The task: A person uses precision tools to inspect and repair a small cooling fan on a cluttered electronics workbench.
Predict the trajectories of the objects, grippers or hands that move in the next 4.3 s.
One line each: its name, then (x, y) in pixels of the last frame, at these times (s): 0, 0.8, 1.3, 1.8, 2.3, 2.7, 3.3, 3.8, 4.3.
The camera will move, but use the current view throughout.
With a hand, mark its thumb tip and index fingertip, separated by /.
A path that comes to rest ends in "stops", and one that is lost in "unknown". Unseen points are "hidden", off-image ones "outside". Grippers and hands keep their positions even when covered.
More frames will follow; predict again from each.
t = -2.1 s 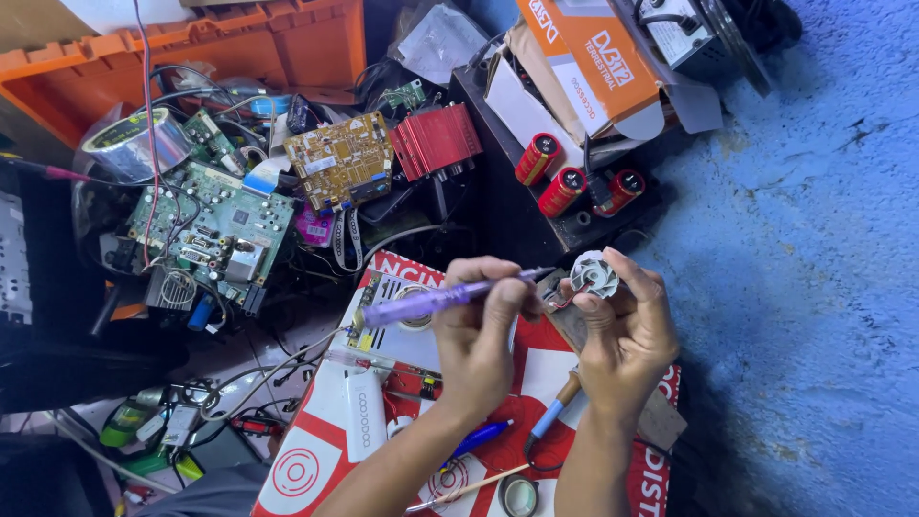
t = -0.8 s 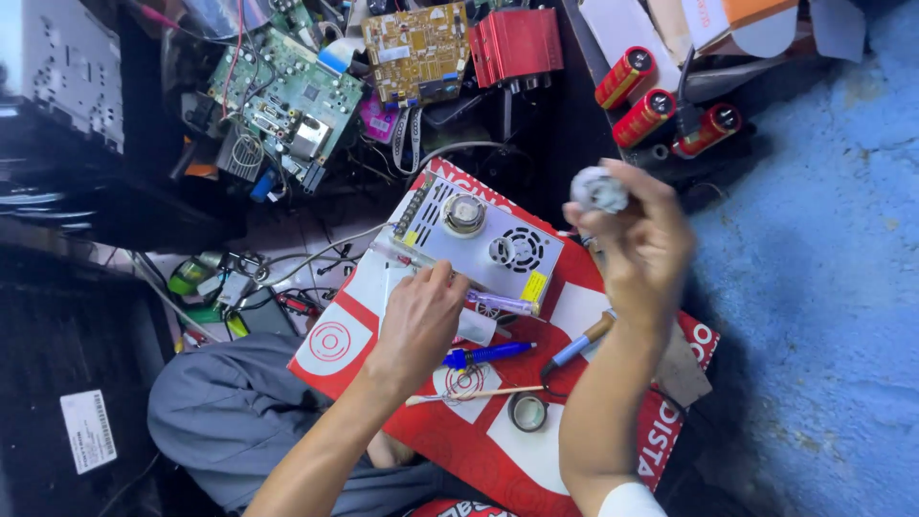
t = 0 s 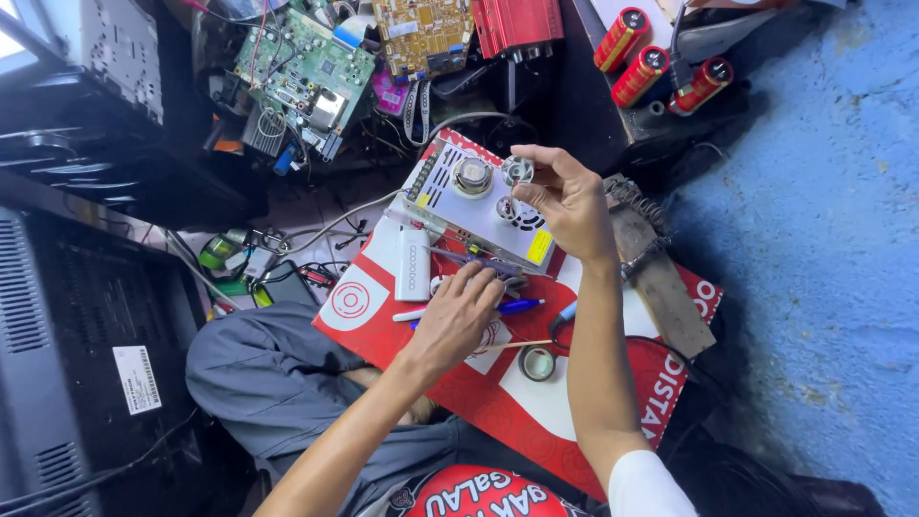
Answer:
small white fan with motor: (517, 171) (524, 177) (532, 175) (535, 172) (543, 160) (556, 138) (583, 111) (589, 119) (591, 123)
grey metal cylinder sleeve: hidden (462, 244) (447, 215) stops
metal tweezers: hidden (486, 291) (486, 291) (488, 291) (491, 271) (454, 93) (503, 115) (496, 134) (496, 129)
left hand: (495, 313)/(499, 287) (472, 258)/(462, 227) (456, 236)/(428, 204) (470, 289)/(470, 290) (477, 273)/(491, 269) (478, 104)/(486, 92) (531, 129)/(517, 125) (547, 132)/(529, 127) (547, 128)/(534, 123)
right hand: (511, 186)/(512, 151) (520, 194)/(524, 156) (528, 191)/(534, 153) (531, 192)/(538, 150) (533, 180)/(545, 139) (548, 156)/(572, 119) (572, 127)/(603, 93) (574, 136)/(608, 104) (578, 138)/(611, 109)

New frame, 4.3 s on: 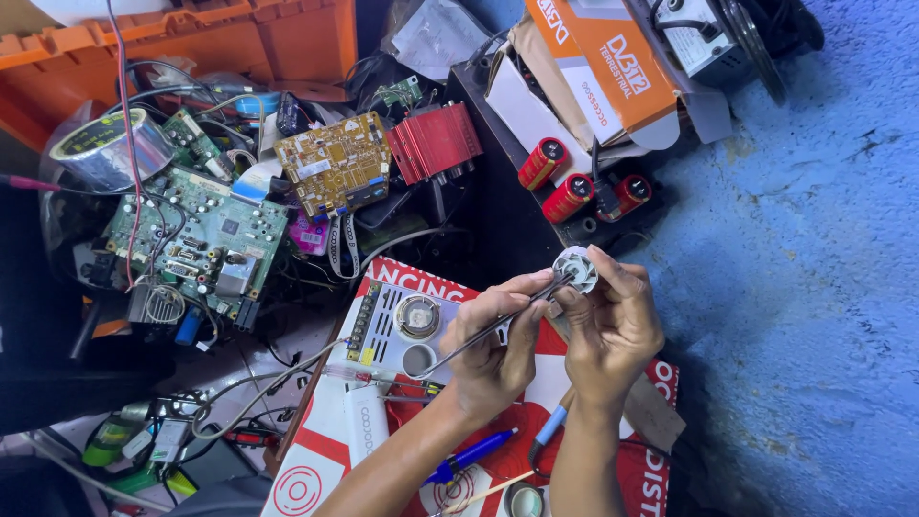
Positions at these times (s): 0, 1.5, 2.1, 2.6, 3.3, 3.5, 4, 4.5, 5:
small white fan with motor: (576, 269) (574, 275) (573, 273) (571, 277) (578, 283) (578, 285) (580, 289) (591, 296) (595, 299)
metal tweezers: (492, 327) (507, 353) (510, 347) (499, 342) (512, 363) (510, 363) (509, 370) (492, 353) (511, 370)
left hand: (541, 302)/(528, 302) (552, 314)/(555, 309) (548, 310)/(555, 304) (543, 314)/(544, 303) (552, 326)/(550, 317) (551, 327)/(551, 317) (555, 333)/(552, 322) (545, 338)/(533, 320) (565, 343)/(558, 332)
right hand: (564, 284)/(594, 253) (565, 289)/(595, 256) (563, 287)/(592, 253) (563, 296)/(587, 261) (566, 304)/(598, 269) (565, 305)/(594, 270) (567, 312)/(598, 277) (579, 318)/(613, 285) (582, 325)/(616, 289)

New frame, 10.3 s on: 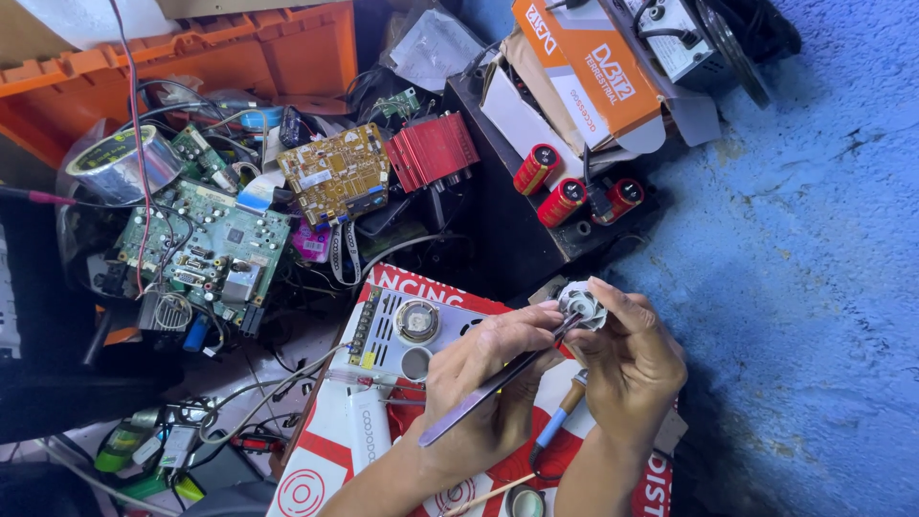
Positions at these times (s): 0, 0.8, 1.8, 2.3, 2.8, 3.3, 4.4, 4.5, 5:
small white fan with motor: (582, 306) (577, 308) (568, 307) (563, 311) stops
metal tweezers: (500, 379) (511, 397) (501, 385) (504, 398) (514, 402) (501, 404) (516, 412) (504, 405) (493, 396)
left hand: (551, 356)/(544, 339) (553, 358)/(554, 343) (546, 354)/(546, 342) (518, 359)/(550, 342) (540, 362)/(548, 347) (525, 362)/(542, 345) (547, 359)/(550, 349) (549, 365)/(544, 348) (540, 360)/(541, 352)
right hand: (572, 333)/(596, 287) (571, 335)/(593, 291) (564, 338)/(581, 290) (556, 330)/(573, 295) (562, 325)/(579, 289) (559, 334)/(578, 294) stops

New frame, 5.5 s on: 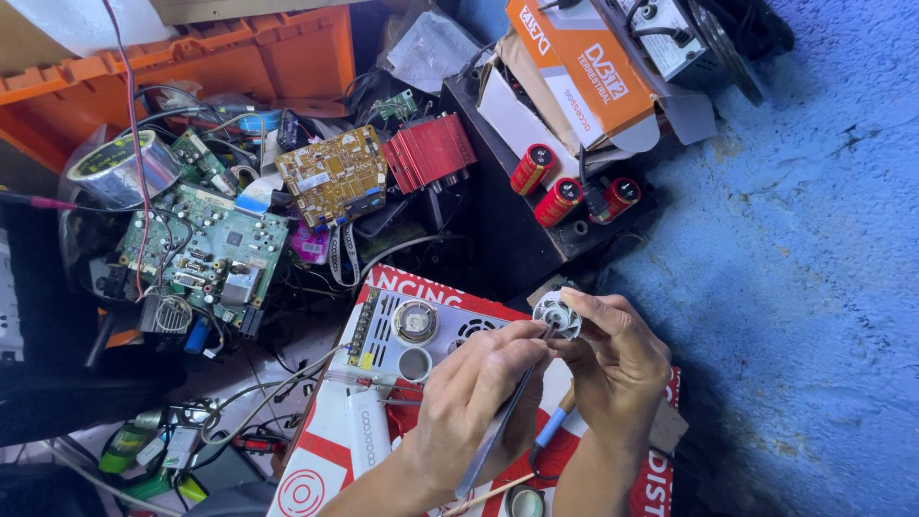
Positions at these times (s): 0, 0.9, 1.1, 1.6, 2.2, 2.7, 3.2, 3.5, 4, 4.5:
small white fan with motor: (557, 316) (555, 316) (554, 317) (560, 313) (570, 312) stops
metal tweezers: (505, 411) (496, 407) (495, 409) (483, 400) (440, 363) (447, 335) (454, 346) (463, 354) (475, 369) (484, 382)
left hand: (539, 359)/(542, 348) (538, 358)/(536, 350) (536, 361)/(535, 351) (538, 364)/(531, 351) (501, 348)/(509, 332) (502, 328)/(503, 315) (512, 339)/(511, 324) (518, 346)/(519, 324) (533, 353)/(531, 337) (543, 356)/(538, 341)
right hand: (552, 334)/(569, 297) (550, 340)/(568, 299) (547, 341)/(568, 299) (546, 341)/(574, 297) (557, 343)/(594, 297) (567, 339)/(611, 301) (564, 339)/(607, 304) (564, 337)/(606, 303) (565, 341)/(604, 305) (568, 339)/(601, 309)

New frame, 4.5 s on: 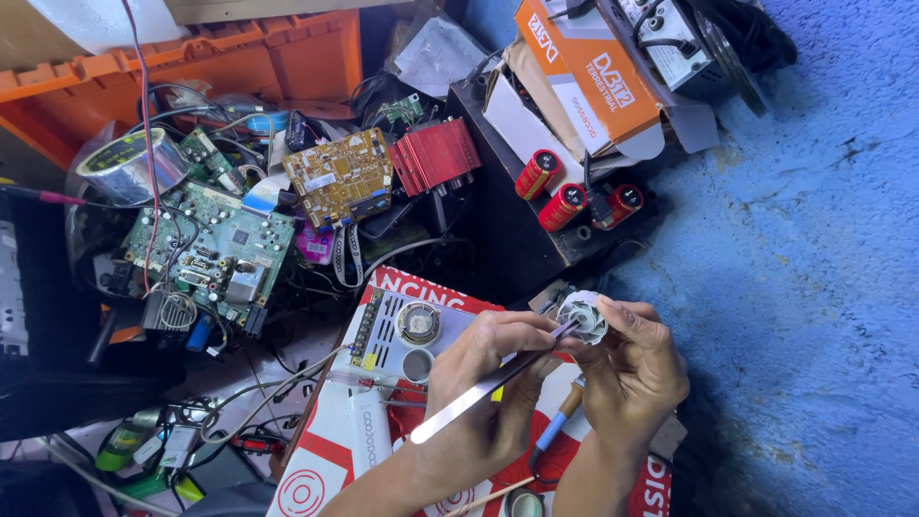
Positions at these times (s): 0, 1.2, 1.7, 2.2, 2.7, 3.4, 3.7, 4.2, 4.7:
metal tweezers: (492, 382) (543, 427) (535, 424) (529, 422) (516, 421) (498, 409) (499, 396) (512, 403) (507, 398)
left hand: (551, 358)/(546, 343) (558, 377)/(566, 360) (549, 390)/(569, 357) (559, 405)/(568, 355) (564, 375)/(559, 359) (552, 367)/(546, 355) (549, 365)/(547, 359) (560, 367)/(555, 361) (557, 364)/(551, 356)

